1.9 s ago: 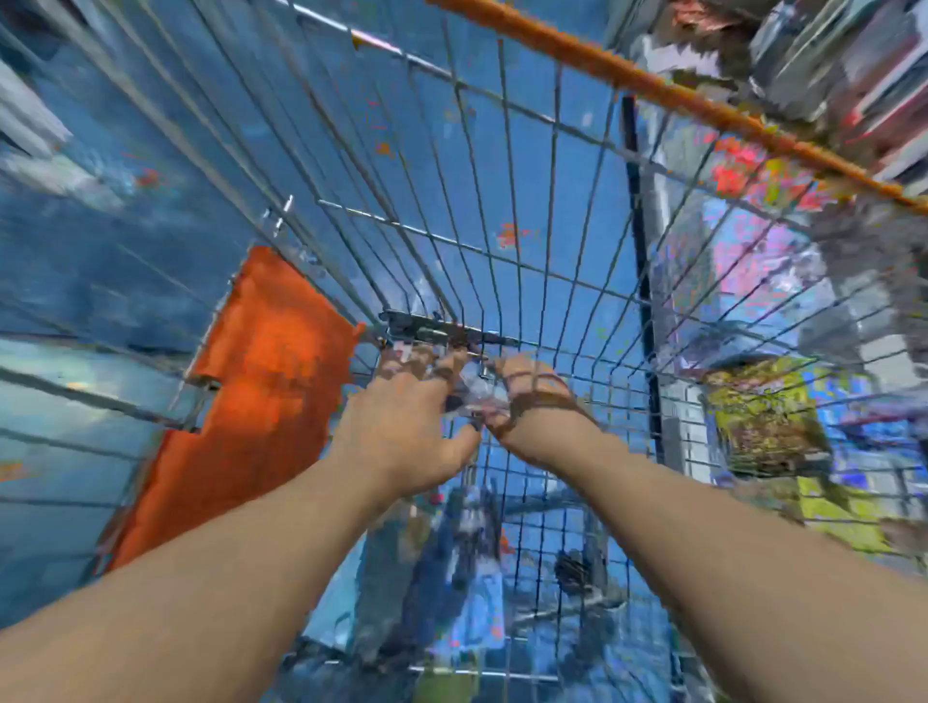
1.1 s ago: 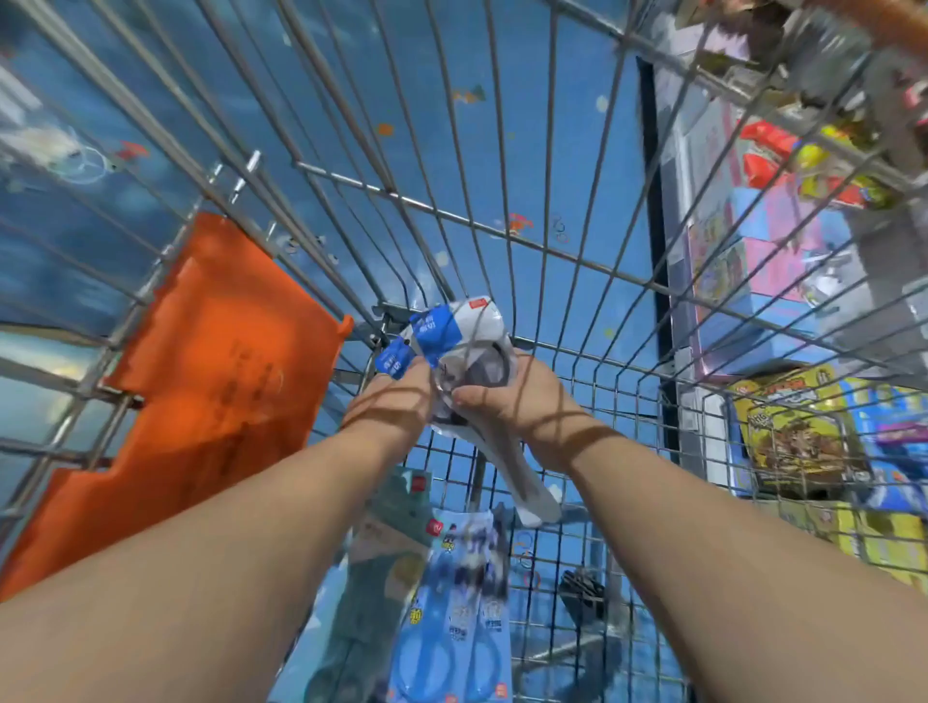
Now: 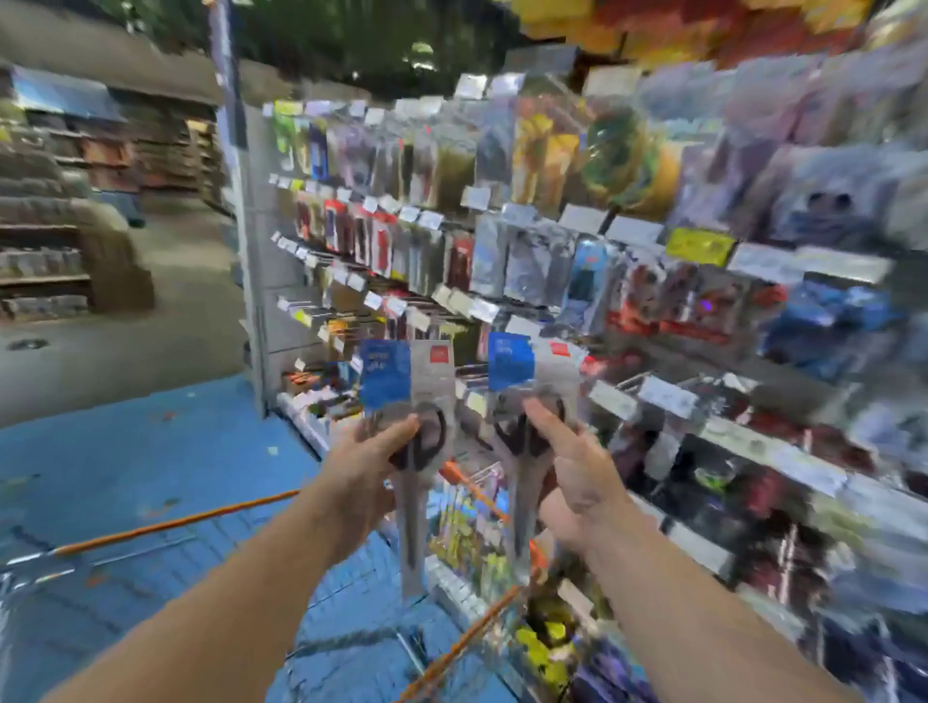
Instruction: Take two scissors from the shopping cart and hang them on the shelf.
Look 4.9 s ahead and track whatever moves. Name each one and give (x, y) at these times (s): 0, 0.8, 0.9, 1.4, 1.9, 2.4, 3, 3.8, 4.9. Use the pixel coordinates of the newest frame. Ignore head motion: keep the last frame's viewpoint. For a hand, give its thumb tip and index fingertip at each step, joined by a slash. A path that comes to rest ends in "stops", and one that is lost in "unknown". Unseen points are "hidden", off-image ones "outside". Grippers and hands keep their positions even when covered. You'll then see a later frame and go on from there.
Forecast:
black-handled scissors on blue-white card: (410, 442) outside hidden hidden hidden hidden hidden hidden outside

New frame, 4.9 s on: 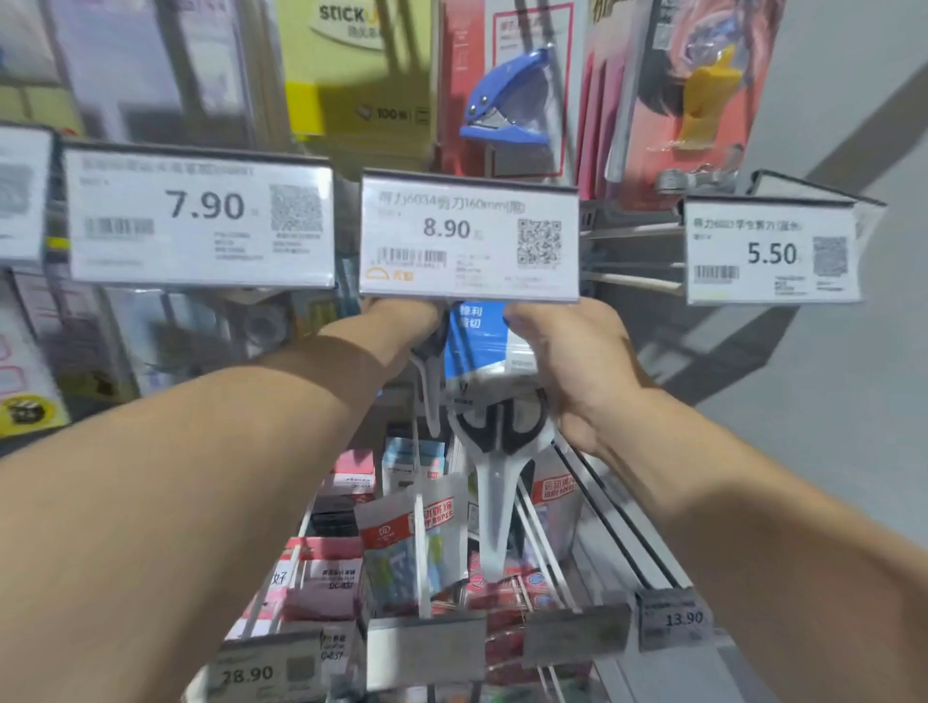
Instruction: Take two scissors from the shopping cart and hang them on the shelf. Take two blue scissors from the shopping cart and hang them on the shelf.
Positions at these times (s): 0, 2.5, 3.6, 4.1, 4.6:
black-handled scissors on blue-white card: (499, 413) (403, 334) hidden hidden hidden
left hand: (428, 301)/(431, 312) (374, 363)/(363, 392) unknown
right hand: (501, 305)/(497, 320) (444, 358)/(444, 367) unknown

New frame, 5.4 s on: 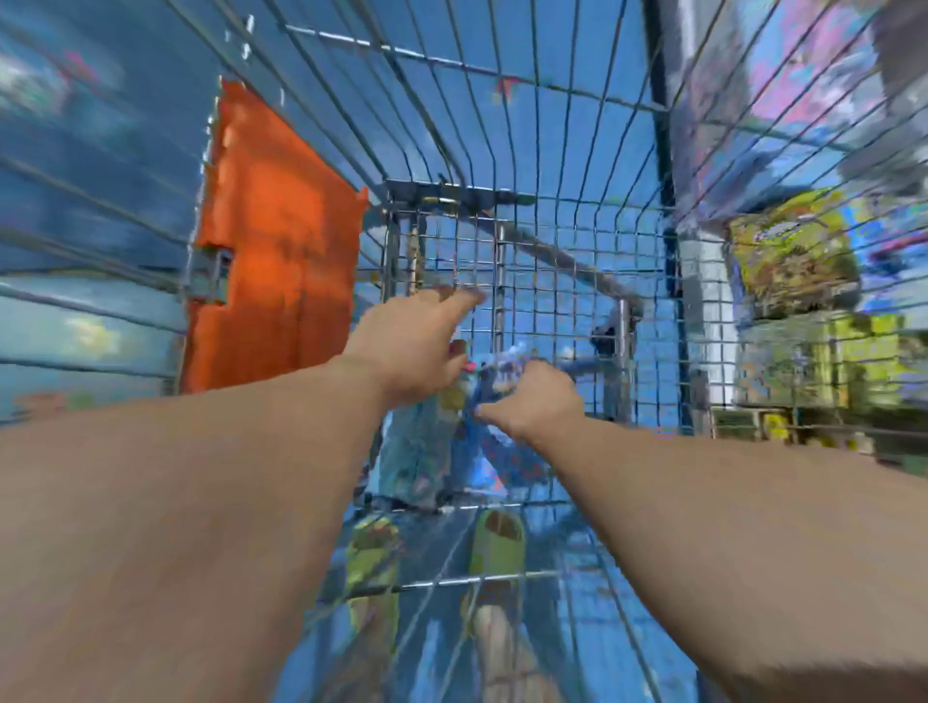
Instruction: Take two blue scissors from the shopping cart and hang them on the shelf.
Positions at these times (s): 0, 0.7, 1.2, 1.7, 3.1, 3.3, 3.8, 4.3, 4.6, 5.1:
blue children's scissors in blue pack: (519, 457) (519, 457) (683, 120) hidden hidden hidden hidden hidden hidden hidden
blue children's scissors in blue pack: (493, 420) (520, 405) (638, 198) hidden hidden hidden hidden hidden hidden hidden
left hand: (461, 340)/(480, 286) (459, 340)/(453, 308) (648, 95)/(653, 131) unknown
right hand: (471, 407)/(516, 393) (508, 385)/(535, 372) (683, 122)/(724, 92) unknown

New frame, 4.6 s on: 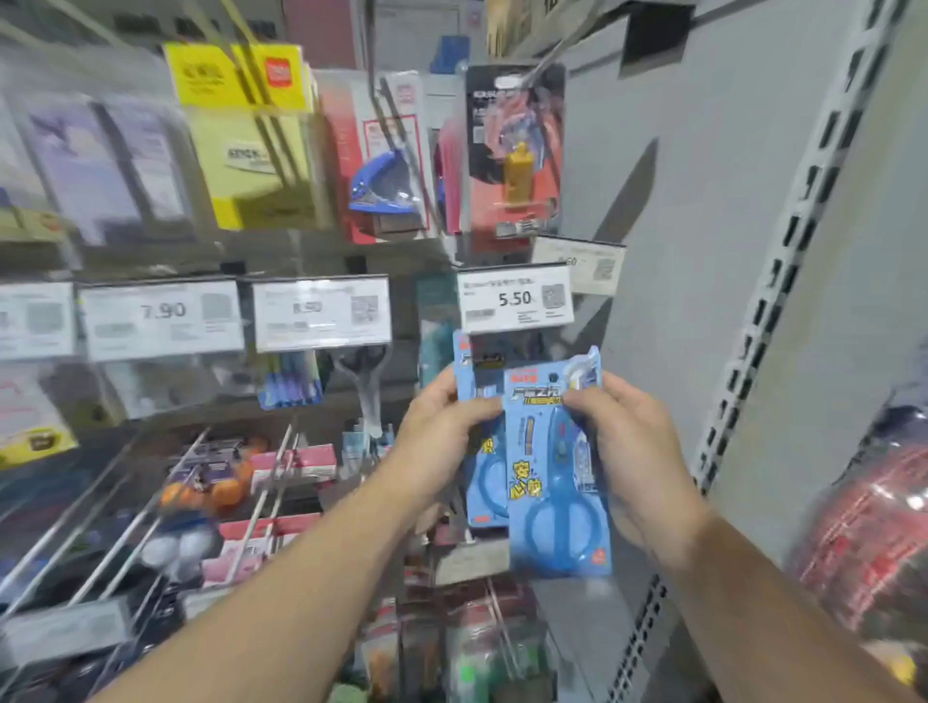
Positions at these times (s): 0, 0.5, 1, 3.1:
blue children's scissors in blue pack: (489, 432) (510, 403) (514, 419) (549, 311)
blue children's scissors in blue pack: (557, 467) (564, 437) (555, 417) (551, 401)
left hand: (504, 411)/(511, 382) (542, 322)/(542, 317) (552, 308)/(550, 312) (495, 313)/(495, 303)
right hand: (562, 402)/(541, 400) (580, 377)/(576, 386) (580, 359)/(578, 371) (571, 345)/(564, 351)

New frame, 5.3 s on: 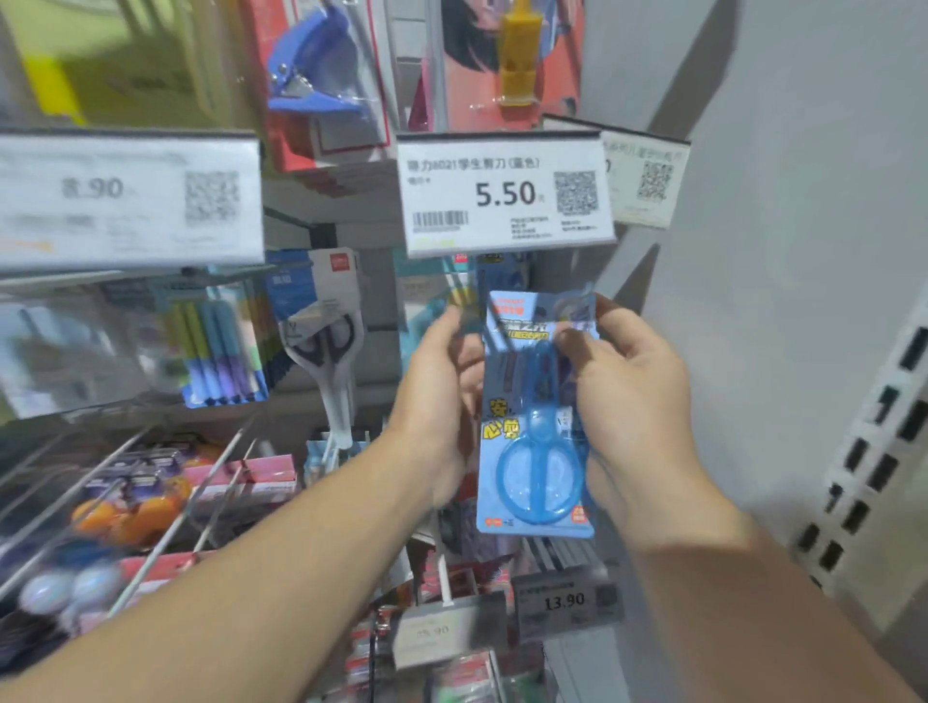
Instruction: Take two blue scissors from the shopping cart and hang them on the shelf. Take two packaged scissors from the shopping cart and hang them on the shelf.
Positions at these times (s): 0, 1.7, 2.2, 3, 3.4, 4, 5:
blue children's scissors in blue pack: (536, 413) hidden (550, 330) (475, 319) (470, 328) hidden hidden

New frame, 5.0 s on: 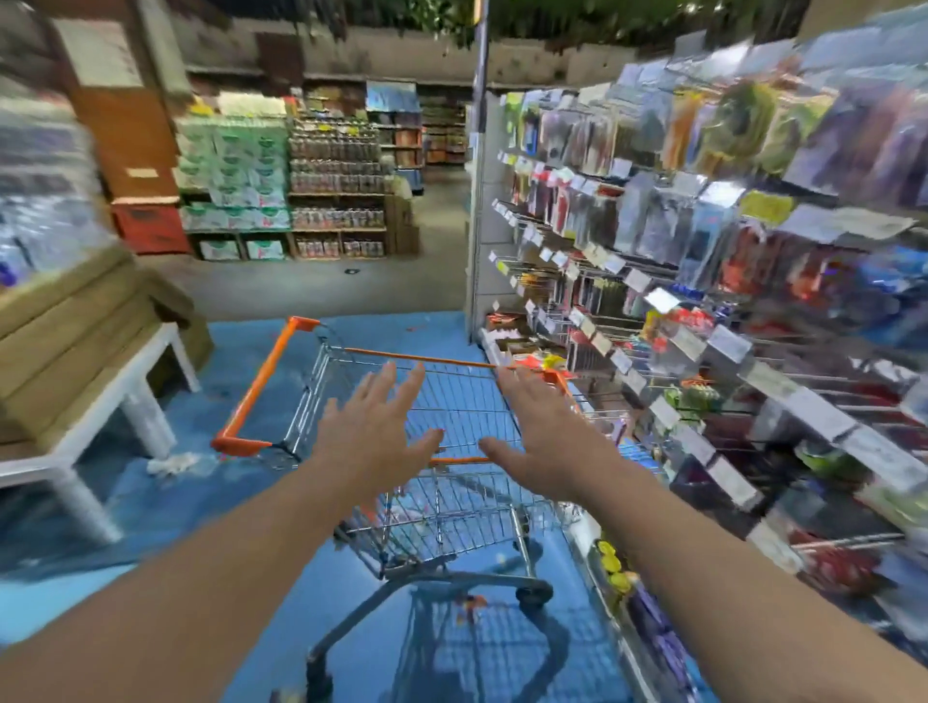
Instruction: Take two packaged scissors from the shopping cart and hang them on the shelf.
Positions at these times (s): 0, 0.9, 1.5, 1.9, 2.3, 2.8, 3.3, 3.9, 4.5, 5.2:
teal scissors in teal-white pack: hidden hidden hidden (398, 514) (399, 521) (397, 493) (412, 402) (456, 296) (645, 254) outside
teal scissors in teal-white pack: (403, 525) (403, 525) (403, 525) (409, 512) (413, 521) (415, 490) (440, 395) (493, 293) (697, 255) hidden
left hand: (442, 423)/(421, 357) (421, 383)/(405, 359) (407, 456)/(399, 442) (399, 510)/(394, 514) (396, 513)/(395, 518) (399, 478)/(398, 492) (414, 392)/(411, 393) (457, 288)/(461, 281) (646, 236)/(657, 239) outside
right hand: (480, 432)/(502, 357) (433, 384)/(439, 360) (415, 457)/(421, 442) (412, 511)/(419, 515) (406, 522)/(420, 526) (411, 489)/(422, 483) (438, 387)/(447, 393) (507, 277)/(505, 284) (757, 221)/(736, 240) unknown

